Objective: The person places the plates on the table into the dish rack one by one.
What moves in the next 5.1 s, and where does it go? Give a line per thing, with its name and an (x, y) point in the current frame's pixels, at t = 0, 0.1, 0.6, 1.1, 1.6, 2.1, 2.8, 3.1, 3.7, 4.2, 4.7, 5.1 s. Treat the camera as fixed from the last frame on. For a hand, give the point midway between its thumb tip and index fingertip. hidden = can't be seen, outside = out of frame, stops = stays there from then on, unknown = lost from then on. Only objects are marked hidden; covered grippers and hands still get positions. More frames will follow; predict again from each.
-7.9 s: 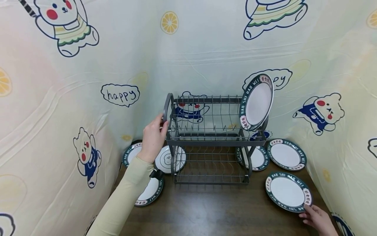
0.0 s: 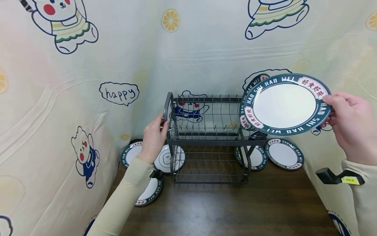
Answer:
white plate with green lettered rim: (287, 105) (286, 102) (276, 94) (261, 89) (252, 98) (250, 101) (249, 97) (249, 101) (246, 106) stops
right hand: (317, 96) (315, 94) (300, 84) (280, 75) (265, 83) (258, 87) (260, 85) (257, 88) (254, 91) (253, 91) (251, 87) (251, 87)

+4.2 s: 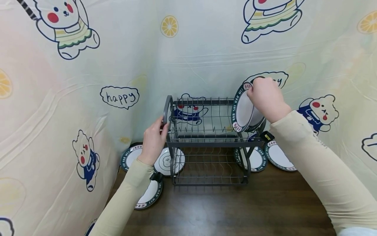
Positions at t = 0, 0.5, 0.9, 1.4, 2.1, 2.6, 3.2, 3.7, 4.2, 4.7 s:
right hand: (249, 93) (247, 90) (248, 89) (250, 93) (248, 88) (257, 89) (281, 109) (284, 128) (283, 139) (280, 142)

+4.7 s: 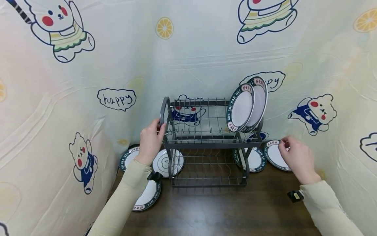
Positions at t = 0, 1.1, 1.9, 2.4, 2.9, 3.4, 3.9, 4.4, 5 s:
right hand: (277, 143) (266, 152) (260, 163) (258, 170) (258, 173) (258, 174) (260, 173) stops

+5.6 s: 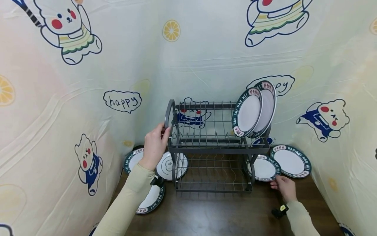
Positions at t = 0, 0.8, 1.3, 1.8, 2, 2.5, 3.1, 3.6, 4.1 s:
white plate with green lettered rim: (263, 167) (270, 164) (274, 160) (280, 155) (282, 153) (288, 147) (295, 140) (300, 136) (304, 133)
right hand: (271, 177) (278, 175) (283, 170) (290, 165) (293, 164) (300, 159) (309, 152) (317, 147) (323, 144)

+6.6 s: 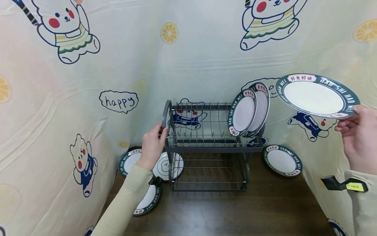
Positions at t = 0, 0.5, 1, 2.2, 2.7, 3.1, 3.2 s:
white plate with green lettered rim: hidden (312, 91) (300, 86) (262, 92) (250, 94) (246, 96) (246, 97)

